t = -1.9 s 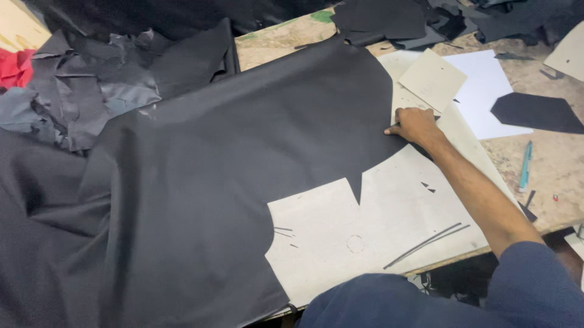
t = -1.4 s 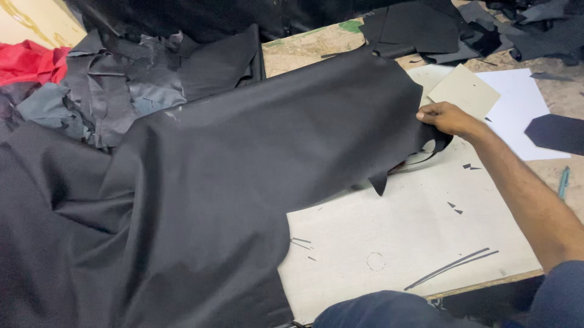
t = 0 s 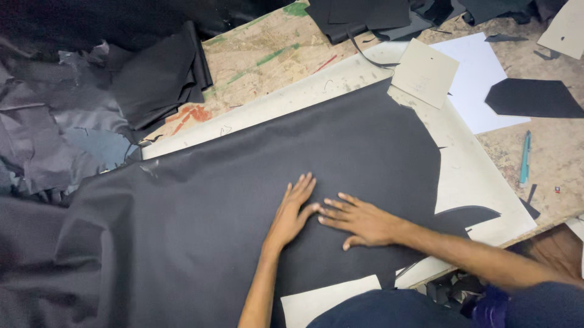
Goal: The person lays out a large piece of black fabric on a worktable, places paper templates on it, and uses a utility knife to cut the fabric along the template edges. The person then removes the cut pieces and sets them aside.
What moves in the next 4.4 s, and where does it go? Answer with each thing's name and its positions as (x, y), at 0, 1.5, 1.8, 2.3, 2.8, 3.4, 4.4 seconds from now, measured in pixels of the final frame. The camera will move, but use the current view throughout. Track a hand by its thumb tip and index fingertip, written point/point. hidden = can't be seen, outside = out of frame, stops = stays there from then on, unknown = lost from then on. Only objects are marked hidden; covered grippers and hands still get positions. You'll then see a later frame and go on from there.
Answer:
large black fabric sheet: (228, 219) (243, 217) stops
square cardboard template: (425, 73) (428, 72) (429, 71) (433, 61) (374, 114) (358, 118) (355, 118)
left hand: (316, 207)/(312, 181) (353, 159)/(346, 136) (374, 128)/(360, 94) (370, 133)/(359, 87) (344, 117)/(334, 89) (370, 120)/(362, 100) (374, 124)/(359, 100)
right hand: (344, 250)/(322, 219) (409, 96)/(431, 65) (419, 97)/(428, 64) (447, 48)/(453, 29) (392, 117)/(387, 97) (374, 120)/(372, 105) (387, 137)/(385, 125)

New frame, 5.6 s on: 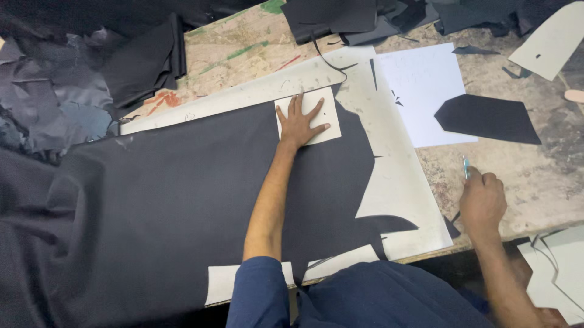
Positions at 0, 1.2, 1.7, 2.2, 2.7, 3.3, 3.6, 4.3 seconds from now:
teal utility knife: (467, 173) (331, 150) (379, 142) (356, 119) (338, 57) (302, 100) (310, 98) (395, 58)
left hand: (330, 127)/(323, 99) (309, 128)/(335, 113) (299, 126)/(330, 115) (297, 130)/(331, 117) (297, 139)/(333, 120) (305, 137)/(333, 120) (305, 141)/(333, 124) (305, 131)/(331, 111)
right hand: (466, 183)/(471, 173) (302, 155)/(292, 149) (367, 147)/(350, 142) (358, 135)/(349, 137) (345, 77)/(329, 85) (289, 99)/(284, 96) (295, 106)/(285, 101) (377, 69)/(363, 68)

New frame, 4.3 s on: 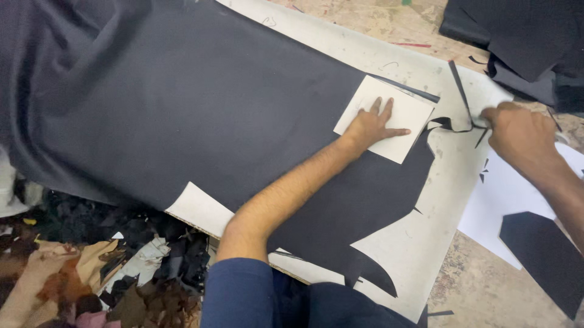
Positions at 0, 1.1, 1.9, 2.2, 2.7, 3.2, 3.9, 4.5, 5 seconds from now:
square cardboard template: (384, 119) (387, 121) (389, 112) (322, 93) (322, 86) (324, 90) (324, 95) stops
teal utility knife: (520, 128) (406, 36) (427, 120) (424, 106) (427, 108) (463, 108) (348, 123) stops
square black fabric piece: hidden hidden hidden (388, 116) (395, 117) (430, 104) stops
left hand: (369, 127)/(410, 129) (380, 138)/(382, 117) (373, 97)/(361, 80) (301, 87)/(289, 75) (300, 79)/(292, 74) (301, 83)/(296, 74) (301, 95)/(291, 82) (307, 106)/(328, 72) (329, 126)/(350, 93)
right hand: (496, 127)/(483, 115) (392, 66)/(378, 62) (407, 123)/(432, 95) (403, 108)/(434, 89) (405, 113)/(425, 97) (452, 113)/(472, 99) (335, 125)/(344, 107) (334, 125)/(345, 105) (336, 128)/(349, 108)

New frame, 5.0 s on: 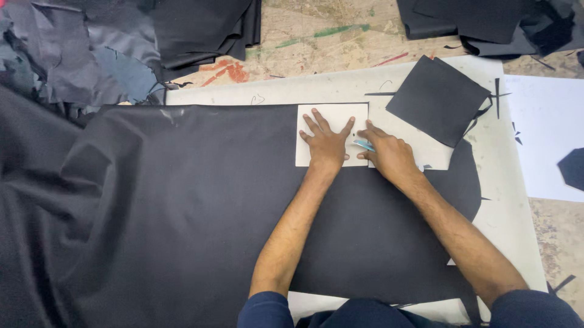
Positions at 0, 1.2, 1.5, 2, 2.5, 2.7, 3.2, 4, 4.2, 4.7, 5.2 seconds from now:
square cardboard template: (332, 135) (337, 138) (336, 136) (339, 131) (344, 132) (345, 134) (340, 134) (342, 135) (341, 137) (336, 136) (333, 131)
teal utility knife: (368, 147) (343, 99) (407, 104) (342, 113) (310, 123) (313, 122) (327, 68) (345, 166) (344, 168) (428, 166) (393, 132)
left hand: (346, 158)/(351, 120) (352, 160)/(351, 133) (352, 158)/(356, 120) (347, 147)/(356, 124) (353, 148)/(357, 143) (351, 148)/(355, 140) (353, 149)/(353, 124) (326, 143)/(353, 127) (334, 131)/(358, 125) (323, 134)/(356, 125) (313, 137)/(344, 97)
right hand: (360, 159)/(362, 135) (321, 114)/(310, 103) (393, 110)/(374, 104) (344, 115)/(329, 114) (316, 157)/(312, 157) (320, 157)/(312, 158) (318, 89)/(309, 89) (321, 174)/(310, 165) (316, 175)/(306, 165) (410, 177)/(392, 164) (378, 134)/(391, 131)

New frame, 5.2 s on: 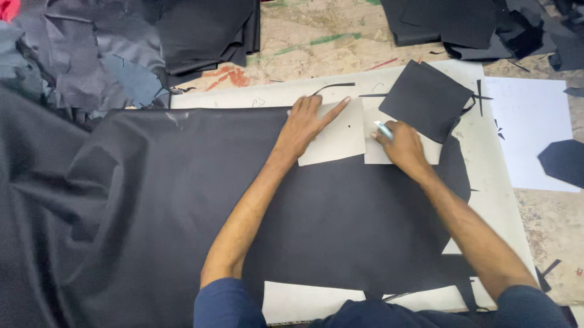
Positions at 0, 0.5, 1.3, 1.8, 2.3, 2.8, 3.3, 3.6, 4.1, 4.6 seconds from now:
square cardboard template: (330, 131) (260, 95) (260, 95) (260, 93) (259, 94) (261, 94) (259, 95) (345, 148) (405, 197) (379, 181)
teal utility knife: (386, 132) (362, 138) (361, 134) (451, 100) (464, 100) outside (463, 74) (483, 209) (443, 238) (457, 235)
square black fabric piece: (426, 100) (426, 100) (426, 100) (426, 100) (423, 104) (429, 30) (451, 24) hidden hidden hidden
square black fabric piece: hidden (327, 134) (327, 135) (430, 91) (430, 95) (431, 21) (455, 19) hidden hidden hidden
left hand: (311, 137)/(340, 98) (257, 114)/(243, 110) (258, 114)/(243, 110) (258, 113)/(243, 110) (258, 114)/(242, 110) (258, 116)/(247, 113) (256, 115)/(244, 111) (327, 160)/(309, 148) (385, 201)/(376, 193) (374, 205)/(363, 196)
right hand: (373, 134)/(384, 132) (347, 140)/(368, 133) (347, 140)/(363, 133) (439, 98)/(456, 100) (443, 102)/(463, 91) outside/(480, 1) (450, 74)/(458, 56) (468, 201)/(466, 187) (436, 237)/(431, 220) (441, 230)/(443, 217)

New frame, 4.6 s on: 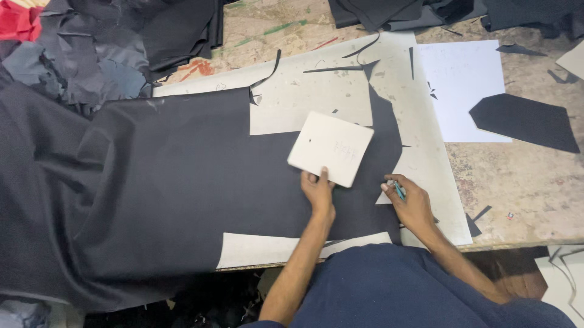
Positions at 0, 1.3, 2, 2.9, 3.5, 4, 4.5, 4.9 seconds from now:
square cardboard template: (330, 149) (341, 161) (346, 161) stops
teal utility knife: (399, 190) (384, 189) (380, 175) (385, 174) (404, 186) (393, 193) (393, 193) (396, 187)
left hand: (326, 169)/(318, 163) (329, 175)/(328, 167) (323, 171)/(316, 154) (347, 193)/(350, 145) (345, 194)/(349, 146) (346, 199)/(348, 150) (347, 197)/(350, 147) (352, 188)/(350, 145)
right hand: (383, 186)/(387, 175) (369, 183)/(378, 162) (370, 176)/(381, 153) (371, 177)/(381, 154) (395, 185)/(393, 173) (383, 192)/(384, 180) (384, 193)/(384, 181) (385, 189)/(387, 177)

